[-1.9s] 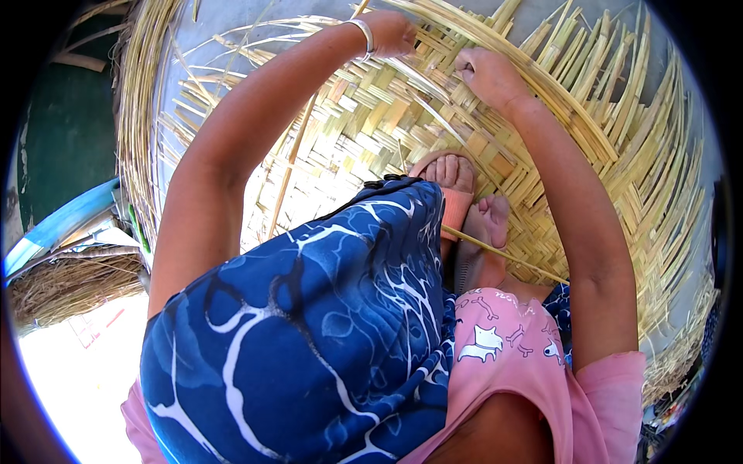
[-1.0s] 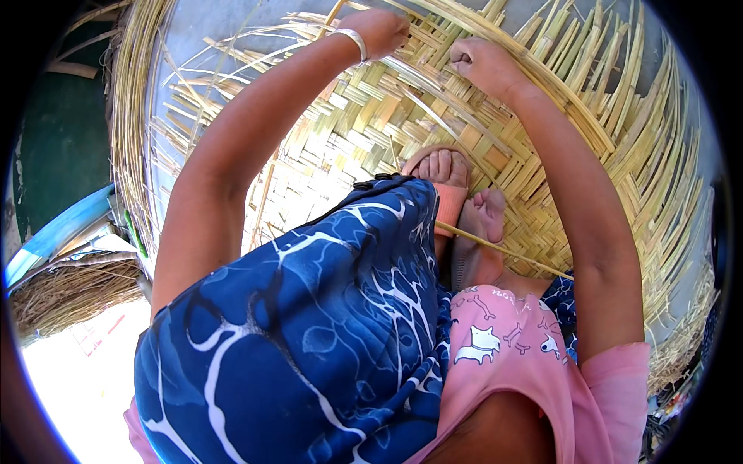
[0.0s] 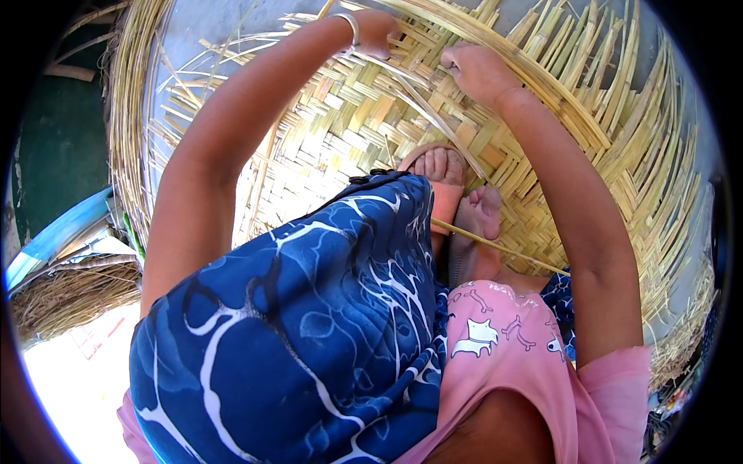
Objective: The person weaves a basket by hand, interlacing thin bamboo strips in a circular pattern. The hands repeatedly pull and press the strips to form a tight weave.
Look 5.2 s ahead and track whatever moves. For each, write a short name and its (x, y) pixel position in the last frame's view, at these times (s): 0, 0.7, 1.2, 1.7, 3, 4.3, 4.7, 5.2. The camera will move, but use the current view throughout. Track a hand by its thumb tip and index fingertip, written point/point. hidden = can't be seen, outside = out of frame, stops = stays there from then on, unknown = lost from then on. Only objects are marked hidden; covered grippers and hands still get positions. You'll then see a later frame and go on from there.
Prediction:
bunch of flat bamboo strips: (513, 55) (513, 55) (513, 55) (513, 55) (513, 55) (517, 65) (512, 69) (582, 80)
bunch of long bamboo strips: (517, 66) (517, 66) (517, 66) (517, 66) (517, 66) (495, 153) (513, 204) (513, 204)
left hand: (383, 54)/(391, 40) (404, 50)/(385, 46) (394, 53)/(383, 44) (444, 86)/(455, 45) (456, 84)/(465, 55) (512, 43)/(523, 54) (500, 52)/(503, 57) (572, 71)/(560, 17)
right hand: (457, 66)/(453, 65) (456, 70)/(447, 69) (436, 92)/(438, 88) (526, 123)/(524, 101) (520, 157)/(518, 128) (567, 139)/(574, 128) (571, 138)/(582, 135) (587, 134)/(587, 133)

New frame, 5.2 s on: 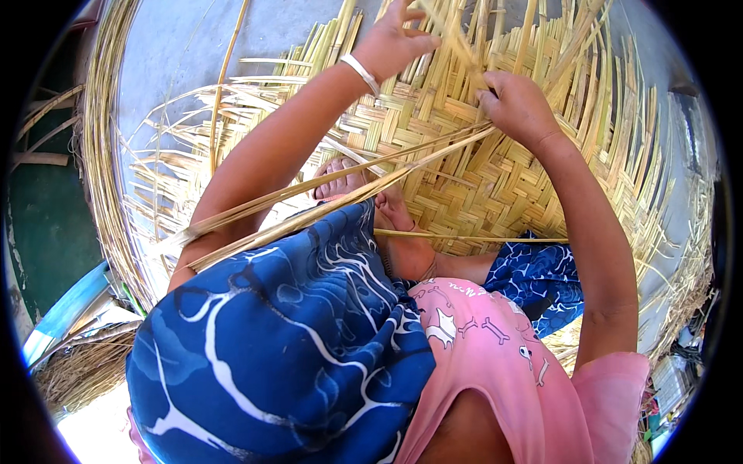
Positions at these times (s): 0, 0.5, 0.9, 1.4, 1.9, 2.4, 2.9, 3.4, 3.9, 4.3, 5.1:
bunch of flat bamboo strips: (455, 41) (479, 41) (477, 42) (473, 44) (475, 45) (498, 46) (500, 38) (398, 23) (366, 37) (343, 36) (343, 58)
bunch of long bamboo strips: (337, 188) (337, 188) (337, 188) (337, 188) (337, 188) (337, 188) (337, 188) (337, 188) (321, 109) (317, 113) (335, 106)
left hand: (438, 37)/outside (451, 63)/(433, 59) (447, 72)/(433, 70) (440, 71)/(433, 59) (443, 72)/(441, 63) (482, 84)/(458, 76) (462, 85)/(454, 78) (452, 64)/(463, 55) (399, 45)/(403, 35) (369, 38)/(374, 30) (345, 53)/(353, 48)
right hand: (484, 92)/(487, 92) (493, 95)/(501, 99) (494, 99)/(501, 99) (491, 97)/(500, 101) (493, 100)/(500, 100) (501, 102)/(509, 105) (496, 94)/(504, 97) (479, 96)/(480, 92) (476, 91)/(476, 88) (478, 89)/(479, 88) (415, 77)/(425, 75)

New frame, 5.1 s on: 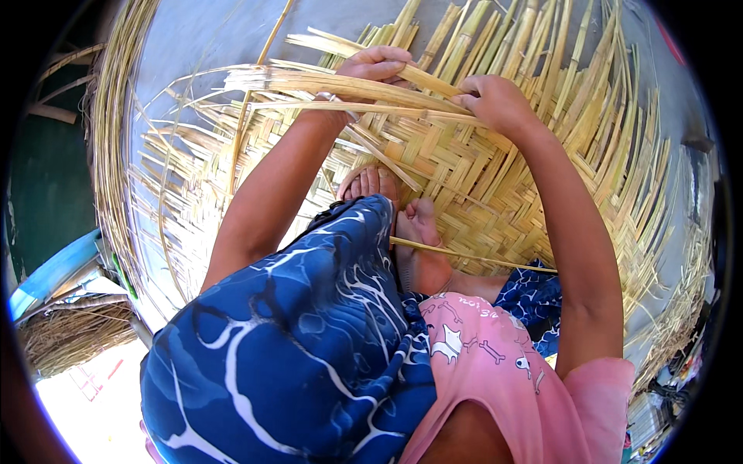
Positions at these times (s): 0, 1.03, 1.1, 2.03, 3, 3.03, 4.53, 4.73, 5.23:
bunch of flat bamboo strips: (389, 65) (486, 53) (486, 52) (388, 32) (354, 62) (354, 62) (395, 29) (396, 31) (407, 31)
left hand: (396, 62)/(405, 58) (465, 91)/(454, 80) (466, 89)/(454, 80) (423, 44)/(431, 38) (386, 64)/(388, 59) (385, 64)/(387, 58) (386, 49)/(373, 44) (378, 47)/(369, 40) (398, 56)/(394, 46)
right hand: (459, 98)/(466, 98) (478, 92)/(485, 99) (477, 91)/(484, 99) (464, 99)/(460, 88) (472, 97)/(471, 94) (469, 92)/(468, 88) (411, 75)/(417, 73) stops

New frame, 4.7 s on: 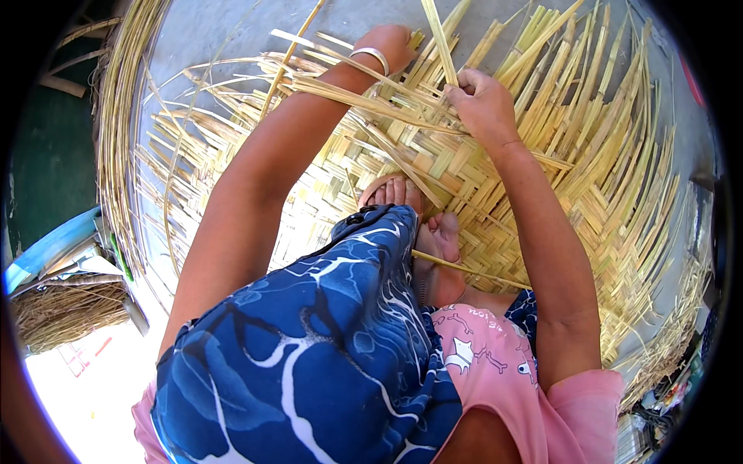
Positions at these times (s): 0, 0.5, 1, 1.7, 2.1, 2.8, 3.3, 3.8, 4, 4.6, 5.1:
bunch of flat bamboo strips: (440, 41) (450, 42) (457, 41) (416, 36) (392, 33) (365, 45) (361, 51) (448, 75) (450, 78) (471, 76) (584, 109)
bunch of long bamboo strips: (377, 104) (377, 104) (377, 104) (377, 104) (377, 104) (377, 104) (377, 104) (494, 109) (506, 115) (470, 198) (470, 198)
left hand: (413, 53)/(404, 44) (433, 64)/(429, 53) (441, 65)/(436, 64) (436, 60)/(438, 64) (419, 51)/(426, 50) (391, 63)/(391, 58) (389, 69)/(387, 64) (373, 72)/(367, 53) (406, 83)/(402, 75) (492, 87)/(501, 96) (556, 106)/(544, 97)
right hand: (449, 88)/(454, 87) (454, 86)/(454, 88) (454, 82)/(454, 84) (445, 85)/(446, 82) (438, 87)/(437, 86) (448, 92)/(444, 91) (447, 94)/(442, 91) (514, 114)/(511, 130) (536, 126)/(536, 136) (544, 153)/(548, 149) (569, 151)/(570, 154)

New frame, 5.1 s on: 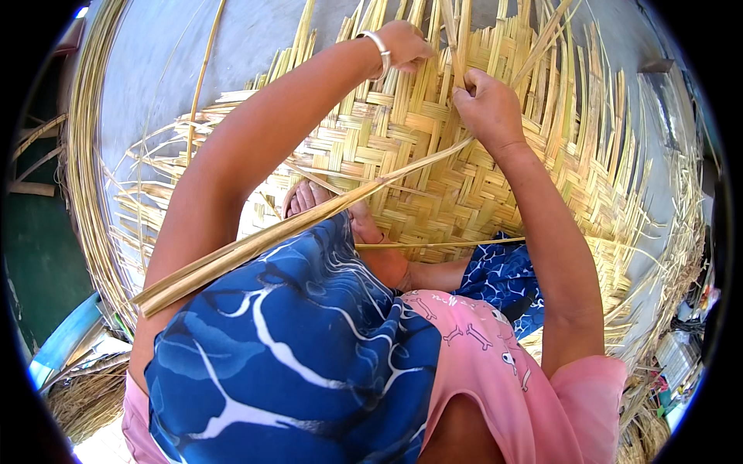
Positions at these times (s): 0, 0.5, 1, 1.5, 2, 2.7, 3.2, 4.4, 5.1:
bunch of flat bamboo strips: (459, 41) (461, 37) (447, 21) (316, 69) (300, 89) (303, 80) (376, 36) (389, 54) (289, 50)
left hand: (436, 53)/(427, 51) (447, 41)/(444, 46) (426, 18)/(437, 37) (359, 70)/(362, 61) (336, 81)/(338, 74) (326, 82)/(332, 75) (357, 58)/(356, 49) (377, 52)/(385, 49) (319, 54)/(326, 48)
right hand: (460, 89)/(465, 92) (457, 88)/(462, 89) (450, 92)/(452, 84) (444, 95)/(447, 85) (448, 97)/(447, 92) (393, 93)/(400, 85) (399, 76)/(404, 75) (397, 81)/(400, 70) (393, 80)/(402, 79)

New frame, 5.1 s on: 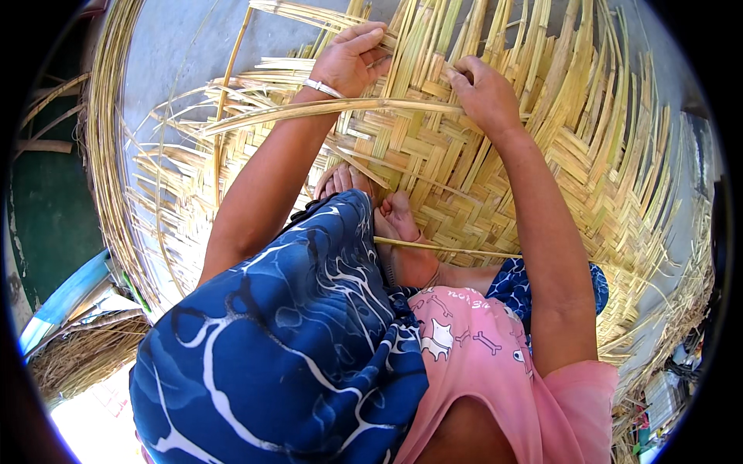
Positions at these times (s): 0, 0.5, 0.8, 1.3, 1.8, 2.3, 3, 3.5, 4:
bunch of flat bamboo strips: (342, 23) (324, 44) (329, 48) (330, 54) (330, 57) (337, 56) stops
left hand: (376, 32)/(383, 27) (375, 50)/(377, 45) (358, 49)/(361, 42) (342, 48)/(347, 40) (337, 51)/(345, 43) stops
right hand: (452, 73)/(460, 73) (460, 85)/(454, 72) (461, 88)/(455, 79) (459, 83)/(458, 80) (437, 75)/(434, 69) (388, 64)/(385, 57) (386, 64)/(390, 57) (378, 65)/(383, 56) (379, 65)/(383, 57)

